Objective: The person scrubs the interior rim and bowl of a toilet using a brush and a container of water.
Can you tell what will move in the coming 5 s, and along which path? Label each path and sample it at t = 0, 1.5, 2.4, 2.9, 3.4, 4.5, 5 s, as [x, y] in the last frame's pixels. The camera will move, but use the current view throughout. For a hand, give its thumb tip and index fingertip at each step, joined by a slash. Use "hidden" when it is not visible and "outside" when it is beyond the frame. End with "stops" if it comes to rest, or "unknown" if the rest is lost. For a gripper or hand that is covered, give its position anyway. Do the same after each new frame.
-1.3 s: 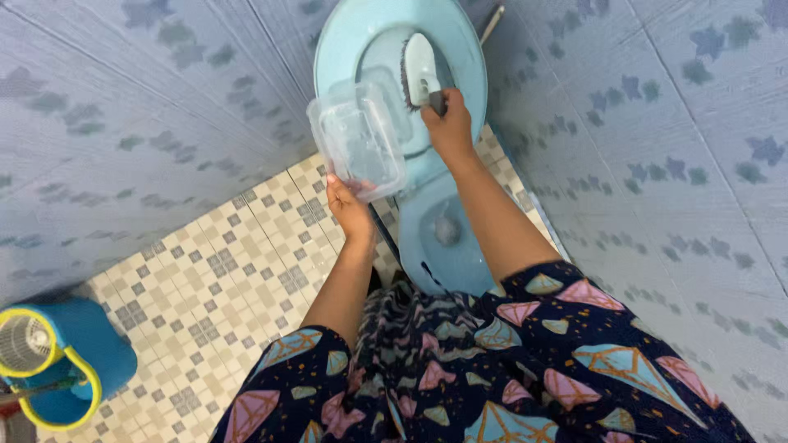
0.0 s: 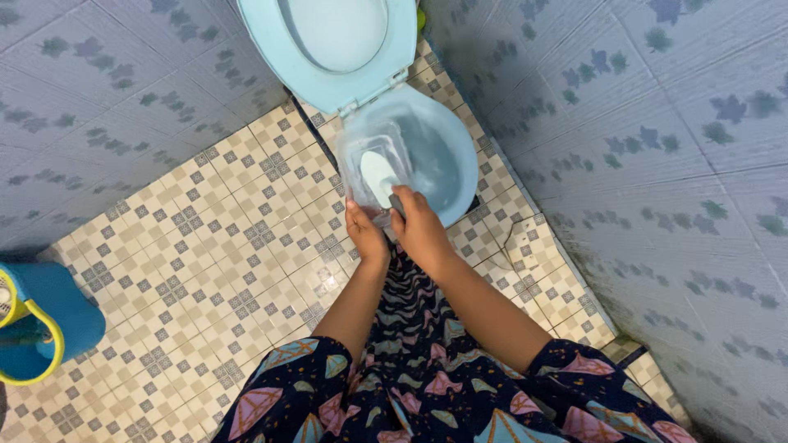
white scrub brush with grey handle: [382, 181] [356, 140] [388, 108] [411, 95] [419, 96] [418, 97] [382, 185]
clear plastic container: [374, 174] [331, 181] [315, 184] [326, 184] [328, 182] [329, 182] [322, 186]
left hand: [352, 204]/[352, 190] [317, 208]/[315, 198] [303, 211]/[301, 201] [312, 209]/[311, 200] [314, 208]/[312, 199] [315, 207]/[314, 198] [309, 214]/[307, 204]
right hand: [392, 210]/[395, 186] [366, 162]/[362, 144] [391, 130]/[393, 108] [413, 118]/[415, 94] [417, 110]/[423, 95] [423, 109]/[429, 100] [387, 187]/[397, 194]

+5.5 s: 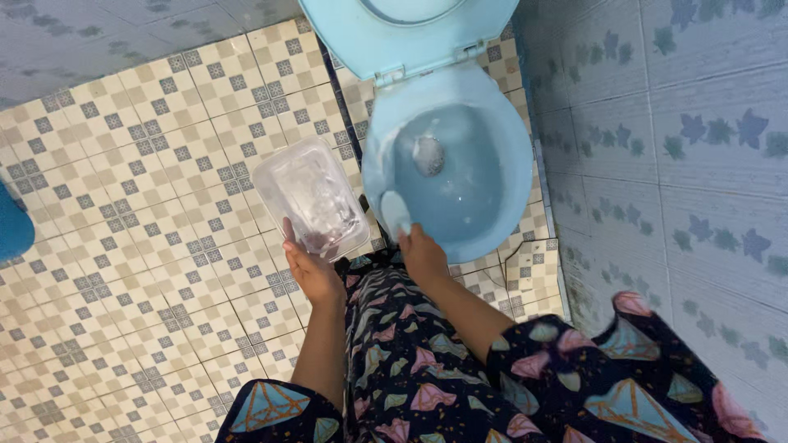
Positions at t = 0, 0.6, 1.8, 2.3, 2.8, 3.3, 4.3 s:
white scrub brush with grey handle: [395, 215] [379, 216] [413, 240] [414, 218] [411, 178] [378, 138] [489, 81]
clear plastic container: [311, 201] [286, 225] [283, 229] [302, 221] [317, 218] [331, 211] [349, 215]
left hand: [285, 244]/[286, 220] [254, 270]/[262, 244] [242, 272]/[254, 243] [262, 259]/[271, 231] [284, 250]/[289, 229] [303, 242]/[304, 224] [316, 246]/[321, 225]
right hand: [403, 228]/[414, 232] [393, 230]/[395, 223] [418, 258]/[433, 259] [415, 227]/[426, 237] [409, 190]/[418, 195] [382, 156]/[394, 158] [483, 96]/[490, 107]

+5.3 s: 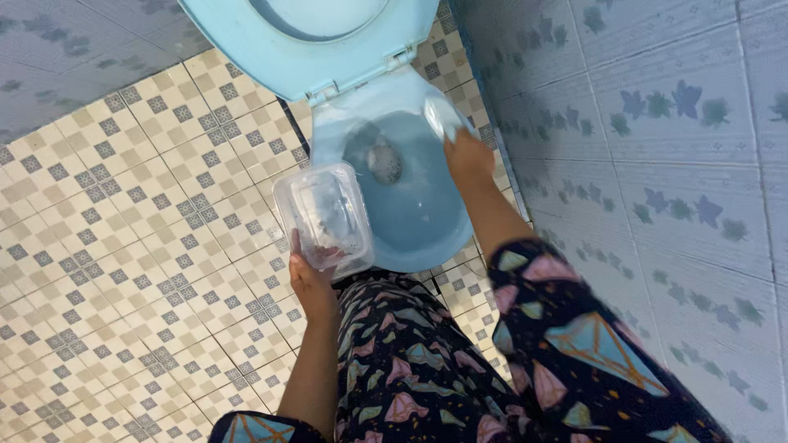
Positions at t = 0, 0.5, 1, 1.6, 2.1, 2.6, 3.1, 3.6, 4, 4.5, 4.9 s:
white scrub brush with grey handle: [443, 119] [461, 152] [472, 163] [478, 180] [482, 144] [467, 120] [486, 172] [466, 236] [467, 242] [482, 193] [467, 196]
clear plastic container: [324, 223] [350, 216] [356, 208] [391, 203] [384, 203] [394, 200] [400, 215] [394, 226] [385, 235] [358, 242] [331, 236]
left hand: [293, 256]/[295, 232] [315, 247]/[319, 221] [323, 241]/[324, 218] [358, 233]/[361, 211] [354, 235]/[355, 215] [364, 231]/[365, 211] [365, 238]/[371, 217] [357, 244]/[365, 224] [348, 251]/[357, 231] [319, 263]/[328, 241] [295, 262]/[304, 239]
right hand: [446, 136]/[460, 140] [466, 170]/[478, 165] [474, 179]/[485, 180] [479, 192]/[490, 201] [486, 146]/[488, 150] [472, 133]/[480, 138] [485, 182]/[492, 195] [463, 245]/[463, 257] [462, 250]/[467, 264] [477, 208]/[486, 220] [470, 220]/[479, 219]

